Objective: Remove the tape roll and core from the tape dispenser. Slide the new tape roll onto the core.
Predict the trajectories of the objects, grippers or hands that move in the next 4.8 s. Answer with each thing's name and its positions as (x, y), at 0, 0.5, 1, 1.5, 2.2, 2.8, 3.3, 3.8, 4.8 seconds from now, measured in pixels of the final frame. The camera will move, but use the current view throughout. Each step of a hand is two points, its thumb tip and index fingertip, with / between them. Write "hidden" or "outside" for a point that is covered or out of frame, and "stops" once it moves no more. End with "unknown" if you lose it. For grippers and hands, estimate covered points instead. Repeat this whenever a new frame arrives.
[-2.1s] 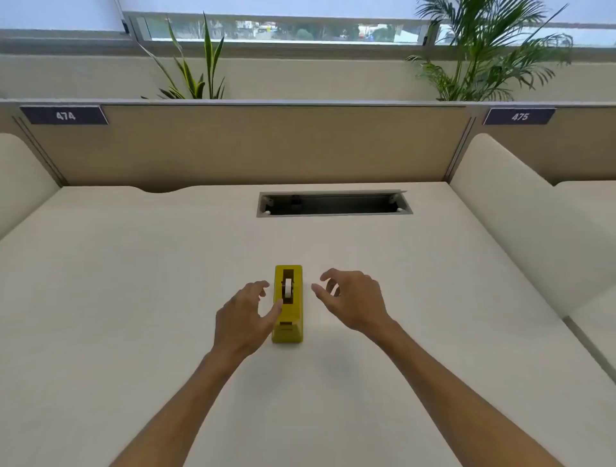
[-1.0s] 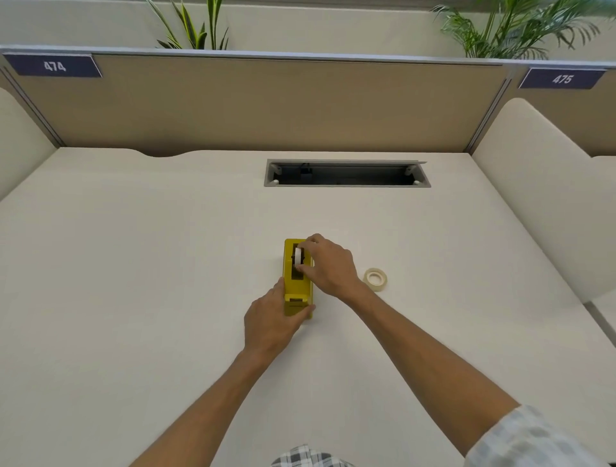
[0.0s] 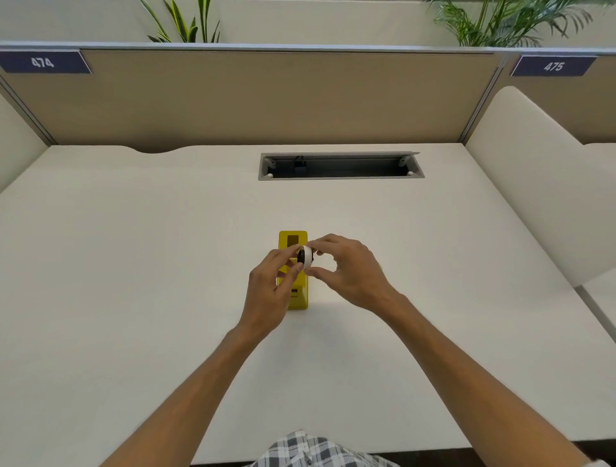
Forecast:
white tape roll: (308, 257) (326, 263) (338, 278) stops
black plastic core: (302, 256) (306, 261) (299, 259) (308, 265) (305, 267) (297, 267) (312, 265) (315, 262) (301, 254)
cream tape roll: (372, 267) (372, 267) (372, 267) (372, 267) (372, 267) (359, 264) (326, 268) (317, 263) (307, 254)
left hand: (297, 264)/(301, 246) (300, 266)/(302, 249) (294, 265)/(298, 248) (304, 274)/(309, 255) (302, 274)/(304, 256) (294, 272)/(297, 257) (308, 273)/(308, 255) stops
right hand: (305, 269)/(304, 246) (323, 276)/(329, 256) (330, 286)/(335, 267) (315, 259)/(308, 267) (358, 275)/(367, 250) (352, 271)/(360, 255) (324, 278)/(327, 256) (313, 273)/(324, 249) (304, 250)/(312, 255)

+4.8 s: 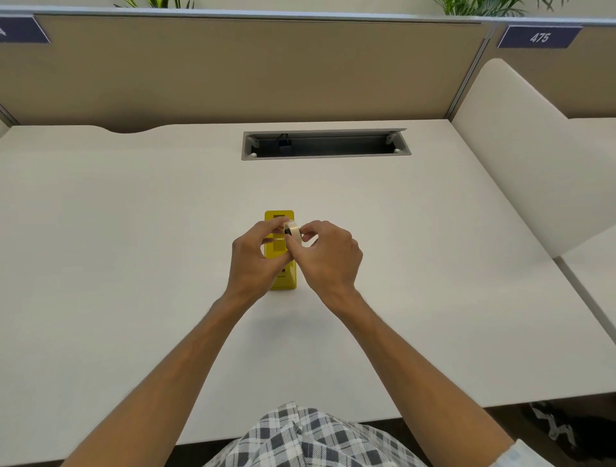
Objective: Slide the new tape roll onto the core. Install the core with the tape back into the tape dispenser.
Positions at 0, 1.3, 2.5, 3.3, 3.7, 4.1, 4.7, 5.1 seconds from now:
black plastic core: (288, 232) (276, 225) (275, 234) stops
cream tape roll: (294, 231) (275, 220) (277, 228) stops
left hand: (296, 247)/(288, 219) (276, 237)/(279, 216) (282, 239)/(281, 223) stops
right hand: (290, 228)/(299, 233) (277, 226)/(284, 234) (283, 235)/(280, 235) (286, 226)/(285, 229) stops

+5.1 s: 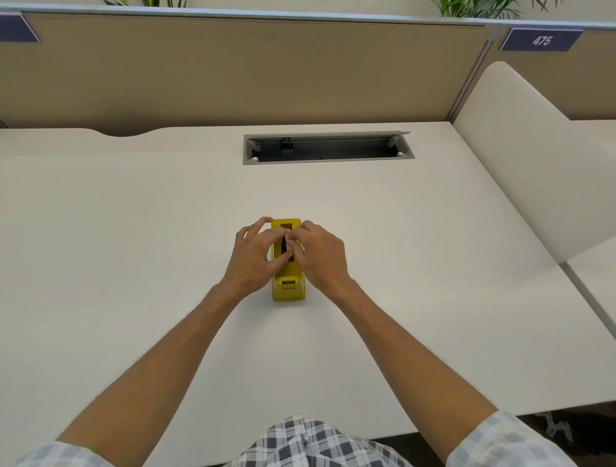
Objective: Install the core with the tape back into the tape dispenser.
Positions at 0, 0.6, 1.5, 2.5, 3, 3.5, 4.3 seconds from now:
left hand: (290, 248)/(290, 232) (288, 251)/(292, 235) (291, 250)/(291, 234) (277, 256)/(287, 231) (278, 258)/(284, 232) (278, 258)/(278, 229) (279, 259)/(278, 245)
right hand: (293, 236)/(290, 237) (290, 238)/(291, 238) (292, 236)/(290, 238) (293, 250)/(292, 250) (296, 262)/(295, 263) (294, 267)/(294, 270) (295, 280)/(295, 280)

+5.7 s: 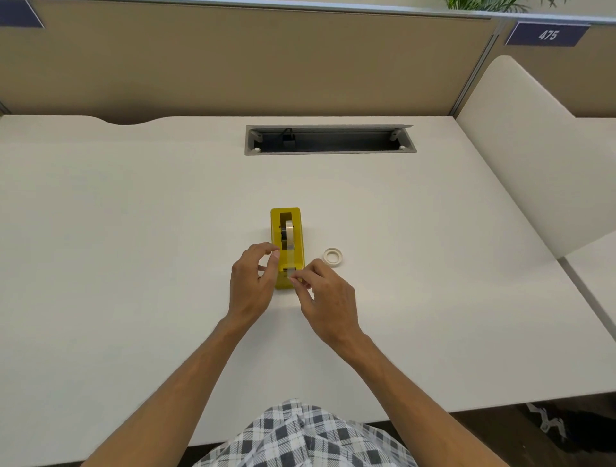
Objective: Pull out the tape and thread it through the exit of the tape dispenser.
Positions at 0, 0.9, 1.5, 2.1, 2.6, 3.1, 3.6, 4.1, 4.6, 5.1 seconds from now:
left hand: (275, 254)/(280, 249) (284, 270)/(285, 260) (286, 274)/(284, 260) (291, 256)/(292, 261) (288, 253)/(289, 259) (285, 251)/(290, 259) (276, 258)/(290, 259) (276, 253)/(272, 232) (288, 240)/(291, 219) (293, 239)/(296, 223)
right hand: (292, 279)/(293, 276) (291, 280)/(291, 278) (290, 281)/(291, 277) (292, 281)/(292, 278) (290, 282)/(289, 278) (289, 284)/(288, 280) (291, 282)/(290, 276) (295, 264)/(294, 263) (297, 255)/(296, 254) (300, 220)/(299, 222)

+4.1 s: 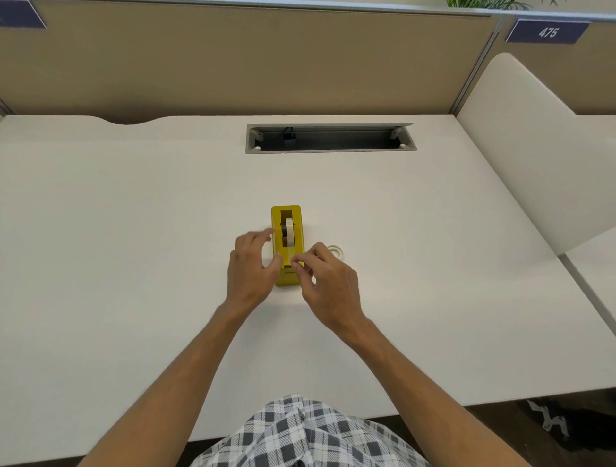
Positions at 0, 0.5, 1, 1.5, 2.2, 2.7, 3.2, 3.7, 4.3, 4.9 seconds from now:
left hand: (277, 250)/(273, 229) (289, 237)/(291, 217) (294, 237)/(297, 221) (295, 234)/(294, 222) (293, 243)/(290, 222) (290, 235)/(288, 216) (291, 238)/(291, 219) (292, 241)/(277, 202) (291, 237)/(282, 202) (291, 235)/(293, 221)
right hand: (296, 260)/(295, 260) (298, 251)/(297, 251) (301, 217)/(299, 219) (297, 202)/(296, 204) (293, 204)/(292, 206) (294, 208)/(294, 210) (292, 211)/(294, 214) (290, 213)/(293, 216) (292, 214)/(293, 218) (293, 223)/(291, 226)

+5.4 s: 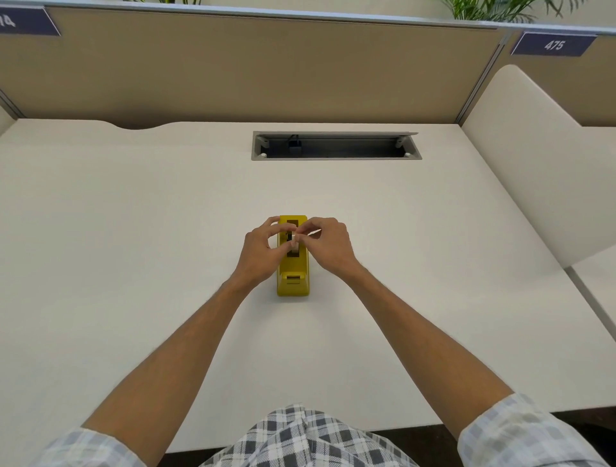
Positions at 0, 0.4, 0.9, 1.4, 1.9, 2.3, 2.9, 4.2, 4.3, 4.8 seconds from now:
cream tape roll: (295, 241) (295, 241) (296, 240) (294, 237) (294, 239) (293, 234) stops
left hand: (296, 240)/(298, 227) (296, 239)/(299, 225) (297, 240)/(298, 225) (293, 242)/(287, 211) (286, 248)/(288, 217) (283, 255)/(282, 224) (284, 254)/(280, 224) (295, 242)/(289, 222) (292, 240)/(290, 222) (297, 235)/(304, 221)
right hand: (297, 235)/(296, 234) (296, 232)/(297, 234) (296, 233)/(297, 235) (294, 245)/(294, 227) (294, 249)/(289, 229) (294, 245)/(290, 224) (294, 242)/(293, 221) (288, 237)/(298, 216) (286, 236)/(297, 218) (299, 228)/(295, 221)

